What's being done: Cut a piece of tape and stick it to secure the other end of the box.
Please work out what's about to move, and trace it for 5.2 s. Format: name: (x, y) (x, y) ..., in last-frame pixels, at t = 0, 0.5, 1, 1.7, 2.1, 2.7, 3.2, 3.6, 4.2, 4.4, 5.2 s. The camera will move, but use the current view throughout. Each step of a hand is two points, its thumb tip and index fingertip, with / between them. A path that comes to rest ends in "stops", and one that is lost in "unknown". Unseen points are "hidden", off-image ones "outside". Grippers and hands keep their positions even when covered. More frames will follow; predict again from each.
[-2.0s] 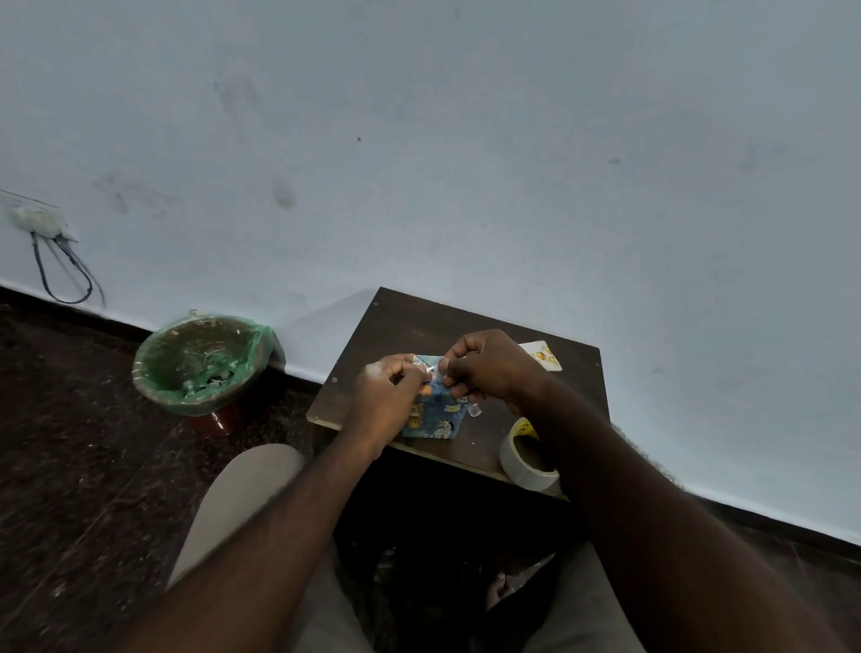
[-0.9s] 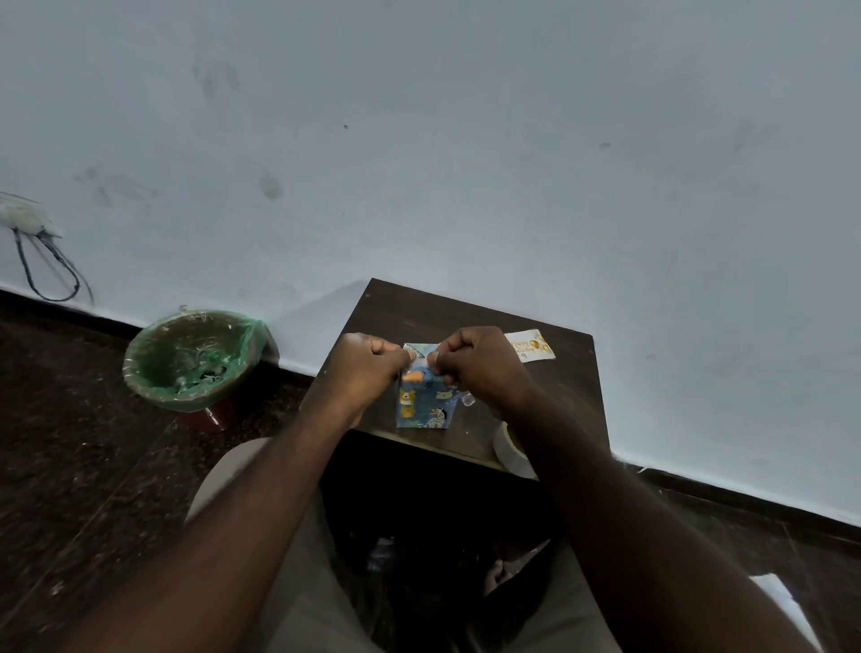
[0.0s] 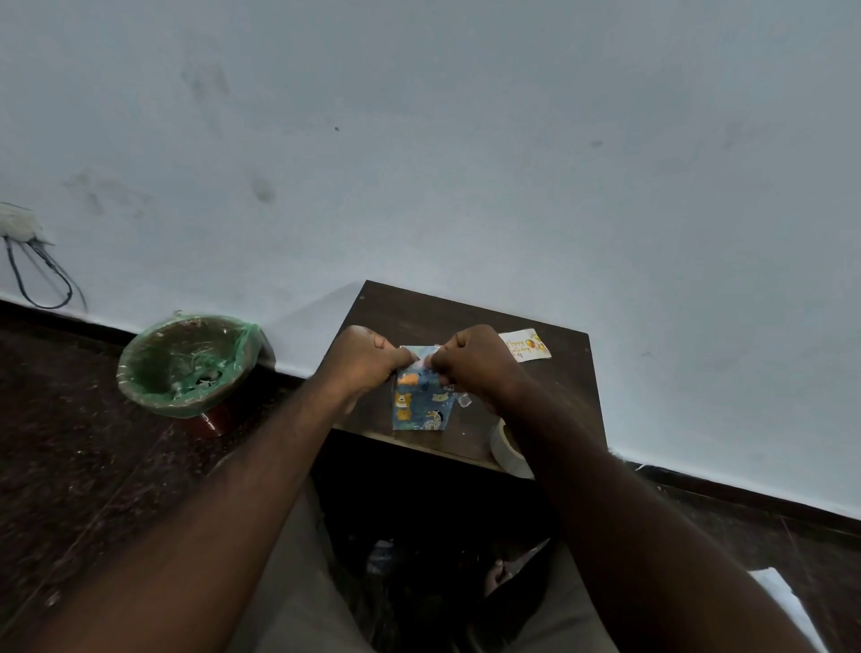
left hand: (413, 354)/(399, 372) (421, 360)/(397, 377) (417, 365)/(395, 376) (413, 364)/(399, 364) (404, 361)/(403, 368) (405, 359)/(407, 372) (399, 369)/(410, 389) (394, 391)/(377, 383) (417, 395)/(412, 393) (410, 395)/(407, 390) (400, 407)/(392, 380)
right hand: (433, 363)/(441, 370) (439, 365)/(445, 376) (423, 366)/(435, 370) (419, 370)/(442, 336) (422, 371)/(430, 356) (438, 355)/(436, 353) (436, 351)/(446, 356) (465, 378)/(459, 383) (464, 374)/(446, 382) (459, 369)/(453, 376) (437, 404)/(428, 381)

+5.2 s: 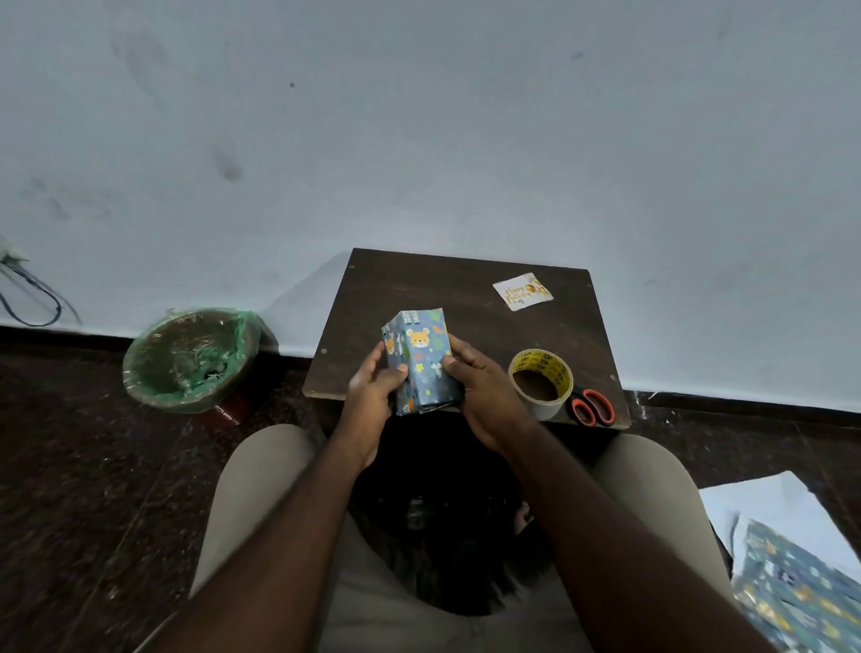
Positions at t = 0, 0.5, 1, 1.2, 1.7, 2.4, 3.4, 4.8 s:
blue gift-wrapped box: (420, 361) (401, 351) (397, 355) (398, 360) (409, 360) (415, 344) (417, 342) (398, 364)
left hand: (406, 370)/(395, 345) (382, 353)/(403, 342) (380, 341)/(407, 345) (378, 338)/(413, 346) (374, 345)/(408, 367) (371, 348)/(380, 369) (358, 340)/(374, 337) (362, 336)/(369, 339)
right hand: (443, 362)/(431, 341) (428, 372)/(420, 326) (417, 370)/(422, 331) (410, 393)/(420, 337) (429, 366)/(428, 332) (442, 356)/(441, 312) (475, 333)/(448, 355) (428, 398)/(438, 403)

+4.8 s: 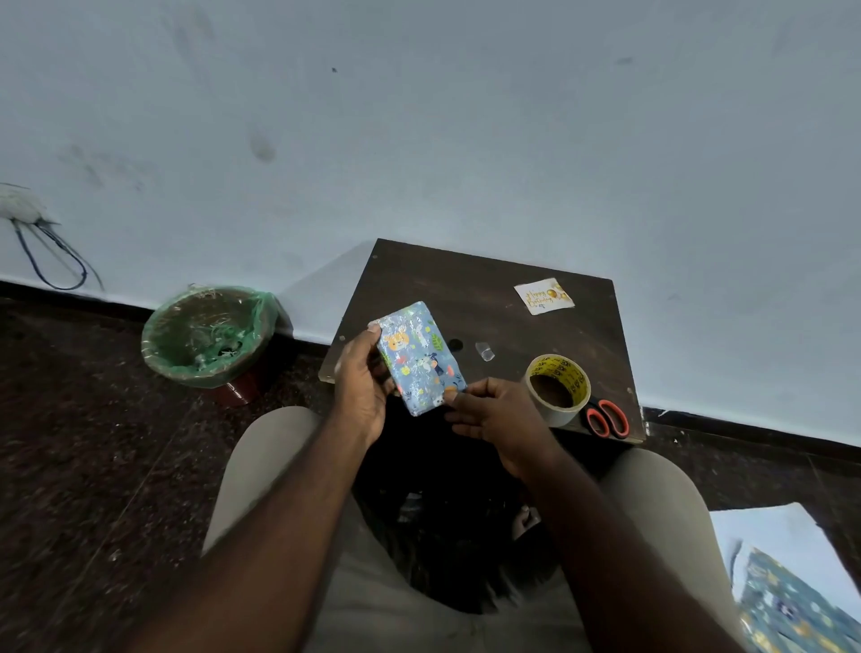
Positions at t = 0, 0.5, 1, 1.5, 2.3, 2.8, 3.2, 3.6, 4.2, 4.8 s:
blue gift-wrapped box: (417, 357) (416, 357) (433, 357) (461, 348) (412, 346) (397, 344) (383, 351) (394, 353) (405, 363) (416, 363)
left hand: (384, 325)/(389, 329) (393, 324)/(397, 330) (409, 338)/(416, 328) (423, 342)/(426, 335) (400, 316)/(388, 320) (365, 333)/(389, 313) (349, 325)/(400, 327) (352, 320)/(403, 327) (373, 321)/(400, 336) (413, 343)/(407, 339)
right hand: (444, 393)/(453, 399) (435, 387)/(442, 383) (446, 409)/(457, 376) (472, 390)/(483, 344) (427, 402)/(432, 356) (400, 409)/(452, 327) (380, 417)/(400, 349) (392, 385)/(414, 364) (416, 366)/(428, 362) (449, 361)/(430, 368)

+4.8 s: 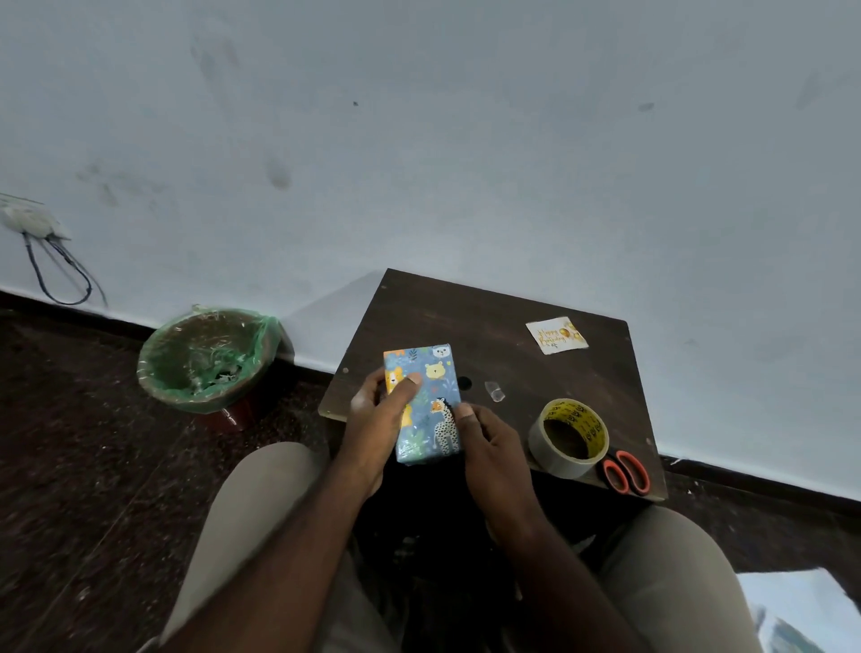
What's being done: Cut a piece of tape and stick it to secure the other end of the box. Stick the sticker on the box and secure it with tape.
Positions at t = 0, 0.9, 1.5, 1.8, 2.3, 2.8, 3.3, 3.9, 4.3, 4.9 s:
blue gift-wrapped box: (424, 403) (448, 396) (444, 398) (445, 396) (441, 395) (451, 390) (448, 386) (452, 408) (447, 404) (449, 401)
white Happy Birthday sticker: (557, 335) (557, 335) (557, 335) (557, 335) (557, 335) (547, 329) (542, 332) (471, 367) (447, 386) (446, 386)
left hand: (421, 381)/(414, 375) (444, 403)/(426, 366) (434, 406)/(419, 363) (439, 391)/(433, 370) (433, 399)/(415, 372) (474, 423)/(452, 367) (481, 417)/(425, 350) (422, 370)/(409, 360) (420, 392)/(414, 377) (429, 397)/(411, 367)
right hand: (459, 404)/(438, 409) (474, 397)/(458, 405) (473, 397)/(480, 370) (472, 395)/(478, 369) (470, 388)/(469, 372) (517, 339)/(552, 328) (525, 345)/(559, 326) (487, 364)/(492, 354) (462, 376)/(471, 373) (471, 377)/(475, 363)

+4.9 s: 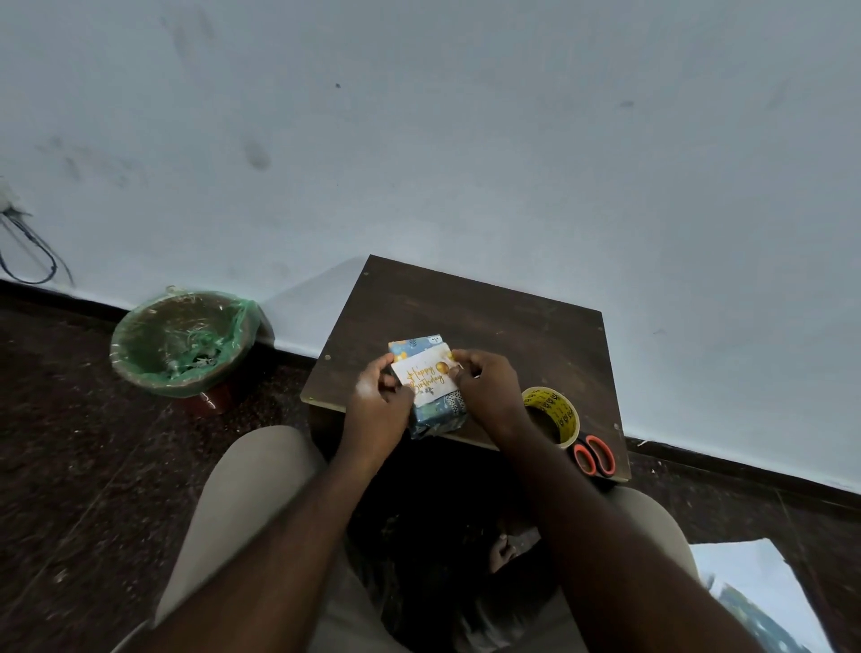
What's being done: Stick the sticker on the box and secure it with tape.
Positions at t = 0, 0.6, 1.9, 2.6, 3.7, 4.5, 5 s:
blue gift-wrapped box: (429, 389) (417, 373) stops
white Happy Birthday sticker: (426, 374) (476, 319) (417, 368) stops
tape roll with yellow core: (546, 420) (546, 420) (546, 420) (546, 420) (546, 420) (547, 420) (493, 400)
left hand: (410, 384)/(393, 355) (438, 412)/(369, 340) (419, 405)/(384, 350) (416, 401)/(382, 350) (409, 396)/(374, 343) (442, 390)/(439, 360) (488, 421)/(469, 374)
right hand: (451, 366)/(455, 352) (496, 329)/(501, 326) (431, 363)/(445, 345) (416, 370)/(440, 352) (406, 371)/(443, 347) (507, 437)/(510, 368) (492, 411)/(499, 369)

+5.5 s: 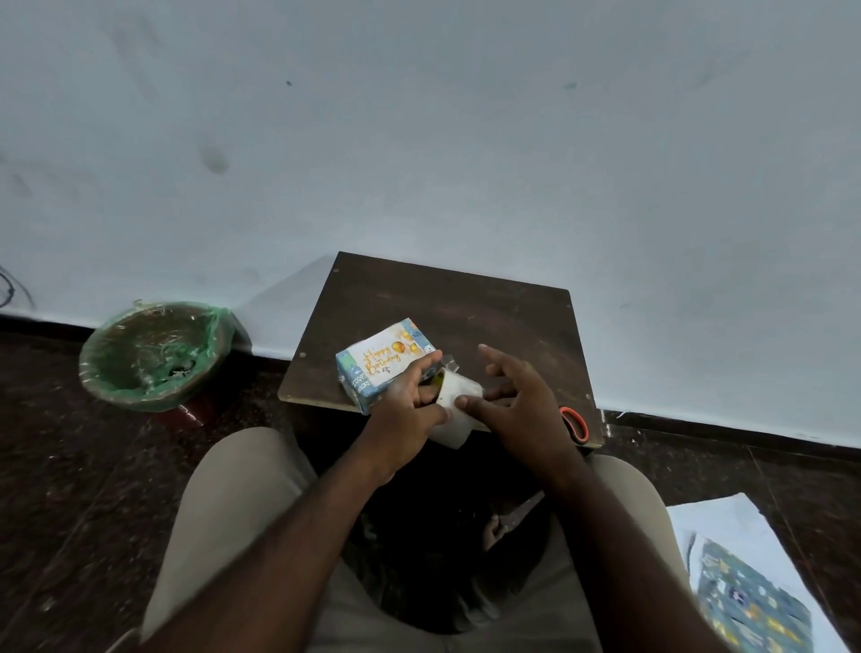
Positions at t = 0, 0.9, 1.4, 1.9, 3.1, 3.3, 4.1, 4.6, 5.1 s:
tape roll with yellow core: (453, 408) (444, 430) (444, 433) (443, 434) (443, 447) (447, 452) (457, 470) (474, 496) (465, 506)
left hand: (445, 414)/(442, 356) (453, 422)/(439, 370) (456, 426)/(440, 371) (455, 428)/(443, 366) (458, 432)/(443, 373) (463, 442)/(456, 387) (471, 438)/(472, 435) (491, 454)/(484, 440) (485, 450)/(489, 412)
right hand: (459, 396)/(474, 349) (457, 404)/(457, 399) (458, 411)/(458, 412) (458, 413)/(462, 415) (455, 424)/(466, 406) (462, 434)/(469, 395) (480, 418)/(479, 394) (488, 427)/(477, 415) (501, 421)/(496, 406)

